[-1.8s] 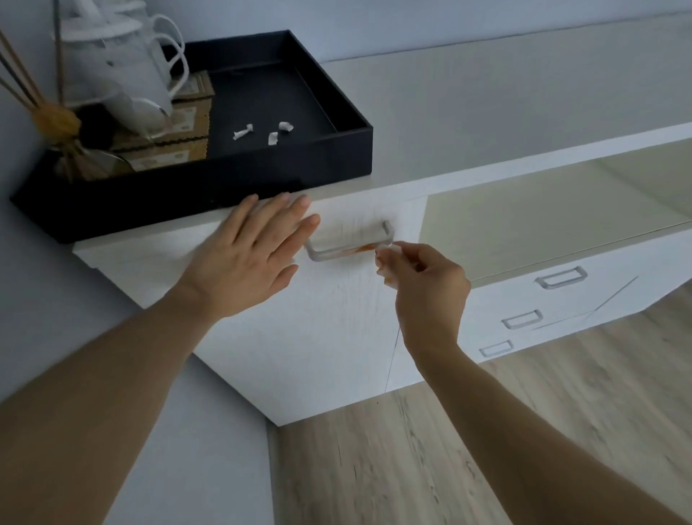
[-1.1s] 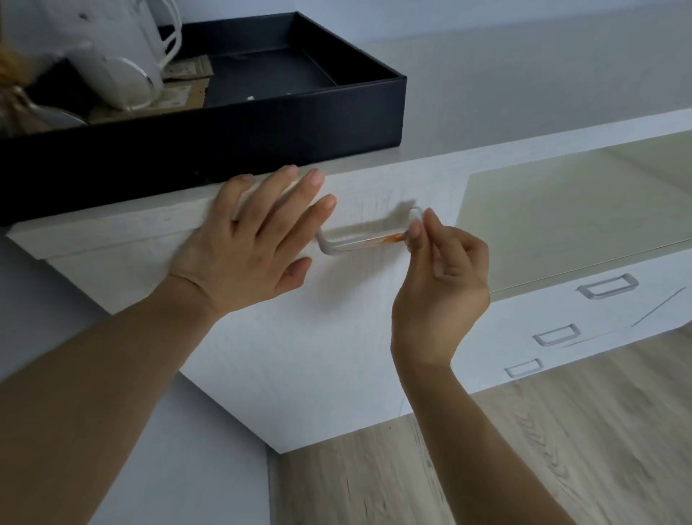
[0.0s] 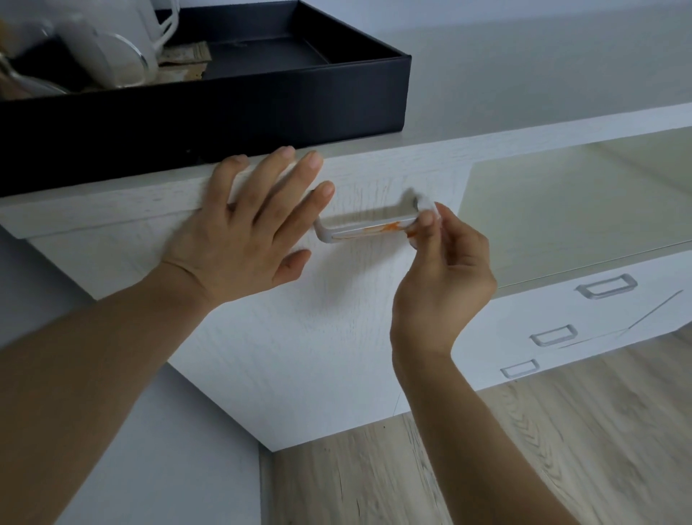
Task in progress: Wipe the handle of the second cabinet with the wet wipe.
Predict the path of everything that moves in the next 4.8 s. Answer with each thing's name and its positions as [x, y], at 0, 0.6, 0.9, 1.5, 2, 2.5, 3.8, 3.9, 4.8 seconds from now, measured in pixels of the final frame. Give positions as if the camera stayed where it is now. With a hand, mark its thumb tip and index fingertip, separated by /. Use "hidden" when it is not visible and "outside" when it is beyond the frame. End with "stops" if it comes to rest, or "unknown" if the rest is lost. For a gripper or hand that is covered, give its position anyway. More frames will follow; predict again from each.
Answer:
white wet wipe with orange stains: [424, 214] [424, 222] [416, 222] [403, 222] [391, 225] [364, 229] [364, 229] [377, 228] [357, 232]
left hand: [310, 238]/[319, 167] [309, 234]/[317, 165] [311, 237]/[318, 166] [312, 239]/[320, 169] [311, 235]/[319, 164] [314, 241]/[320, 168] [289, 250]/[295, 189] stops
right hand: [432, 212]/[425, 207] [435, 205]/[421, 209] [430, 221]/[433, 213] [408, 224]/[416, 204] [401, 230]/[403, 206] [376, 232]/[376, 212] [373, 237]/[376, 217] [383, 235]/[387, 215] [367, 235]/[369, 217]

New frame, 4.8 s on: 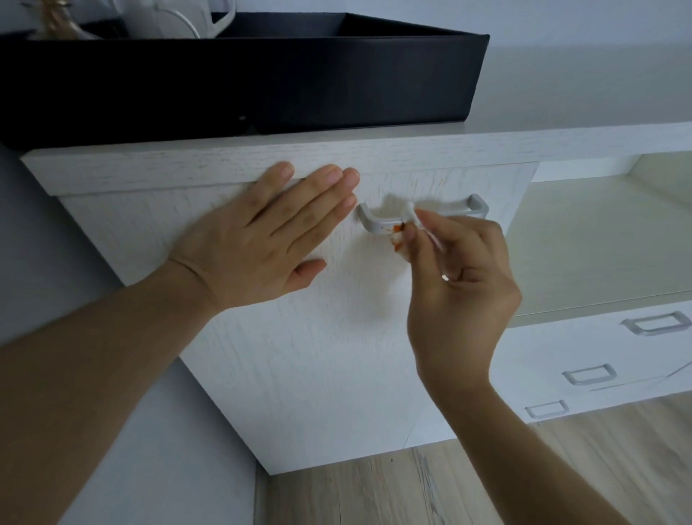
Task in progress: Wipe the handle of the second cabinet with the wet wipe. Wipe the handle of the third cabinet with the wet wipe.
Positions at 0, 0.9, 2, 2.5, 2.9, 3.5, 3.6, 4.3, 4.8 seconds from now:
white wet wipe with orange stains: [408, 225] [391, 233] [372, 245] [472, 227] [483, 208] [454, 107] [479, 22] hidden hidden
left hand: [327, 245]/[346, 175] [329, 249]/[348, 178] [329, 252]/[351, 181] [329, 251]/[347, 179] [327, 249]/[345, 180] [304, 233]/[326, 160] [288, 219]/[303, 131] unknown
right hand: [419, 230]/[424, 210] [399, 238]/[404, 215] [372, 231]/[372, 223] [483, 220]/[478, 216] [496, 193]/[485, 194] [455, 111]/[450, 91] [470, 20]/[462, 3] unknown

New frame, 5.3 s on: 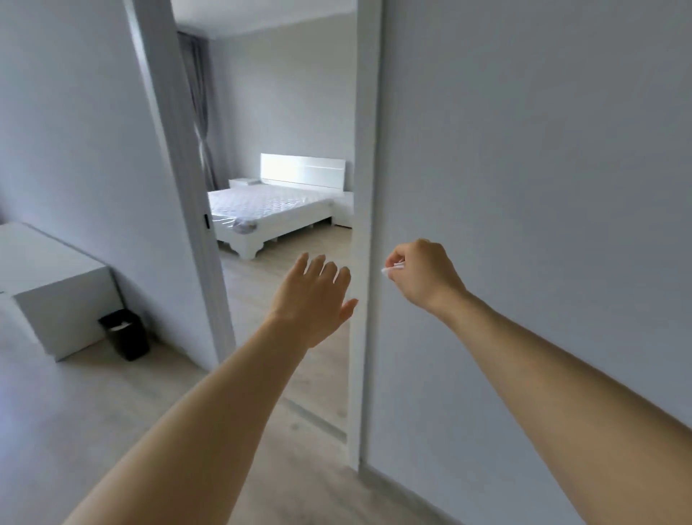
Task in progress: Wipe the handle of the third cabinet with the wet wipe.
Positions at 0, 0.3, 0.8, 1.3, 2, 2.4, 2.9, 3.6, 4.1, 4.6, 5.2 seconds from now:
white wet wipe with orange stains: [393, 267] [143, 278] outside outside outside outside outside outside outside outside outside
left hand: [358, 293]/[347, 257] [92, 312]/[84, 277] outside outside outside outside outside outside outside [7, 296]/[3, 281] [6, 296]/[3, 280]
right hand: [389, 265]/[388, 268] [135, 276]/[140, 278] outside outside outside outside outside outside outside outside outside/[3, 291]

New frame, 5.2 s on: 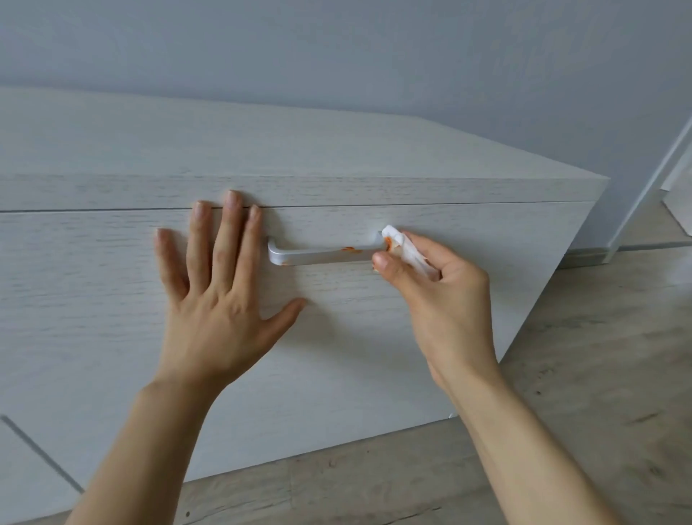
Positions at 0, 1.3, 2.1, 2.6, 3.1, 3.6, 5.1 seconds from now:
white wet wipe with orange stains: [404, 250] [393, 255] [395, 246] [392, 253] [371, 260] [391, 265] [368, 264]
left hand: [299, 290]/[242, 198] [304, 279]/[242, 197] [305, 279]/[241, 197] stops
right hand: [376, 253]/[386, 230] [393, 239]/[388, 229] [396, 235]/[393, 226] [392, 241]/[392, 231] [366, 246]/[366, 233] [396, 243]/[389, 232] [367, 246]/[357, 233]

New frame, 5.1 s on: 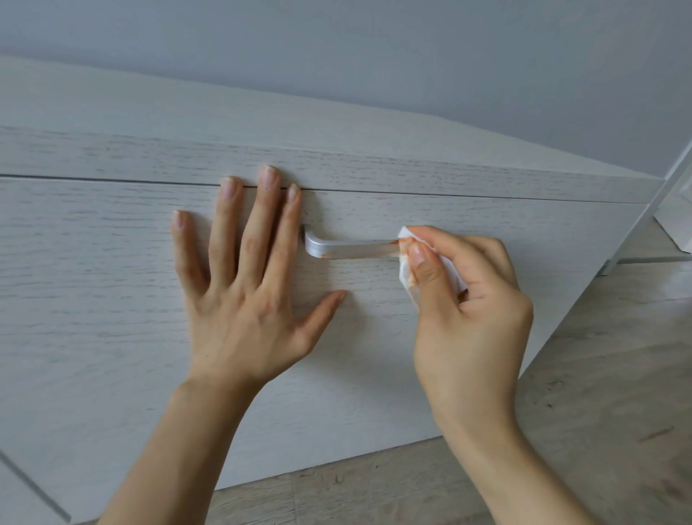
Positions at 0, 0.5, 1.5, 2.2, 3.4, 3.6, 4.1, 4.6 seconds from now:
white wet wipe with orange stains: [419, 261] [409, 271] [397, 269] [399, 275] [375, 273] [365, 275] [357, 276] [365, 275]
left hand: [336, 271]/[276, 178] [335, 272]/[274, 180] [336, 271]/[277, 178] [336, 269]/[276, 178] [336, 270]/[280, 181] [338, 267]/[277, 179] [318, 265]/[267, 183] [303, 267]/[236, 177]
right hand: [419, 240]/[409, 225] [409, 251]/[410, 225] [391, 245]/[386, 224] [391, 260]/[402, 232] [375, 252]/[375, 225] [365, 261]/[365, 229] [353, 262]/[363, 234] [359, 259]/[375, 229]

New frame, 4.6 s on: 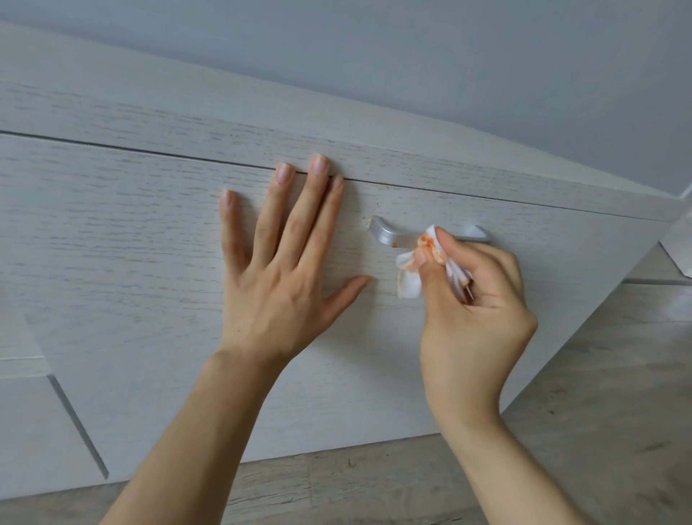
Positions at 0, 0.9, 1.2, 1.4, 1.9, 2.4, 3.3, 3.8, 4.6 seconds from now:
white wet wipe with orange stains: [428, 264] [376, 258] [388, 258] [448, 259] [390, 262] [497, 249] [96, 317] outside outside
left hand: [361, 254]/[322, 168] [362, 246]/[322, 167] [361, 251]/[322, 168] [356, 258]/[323, 171] [361, 254]/[321, 169] [359, 257]/[321, 168] outside outside outside
right hand: [422, 250]/[445, 223] [375, 244]/[387, 218] [393, 246]/[410, 218] [444, 243]/[463, 222] [399, 236]/[399, 249] [497, 231]/[488, 237] [72, 279]/[68, 289] outside outside

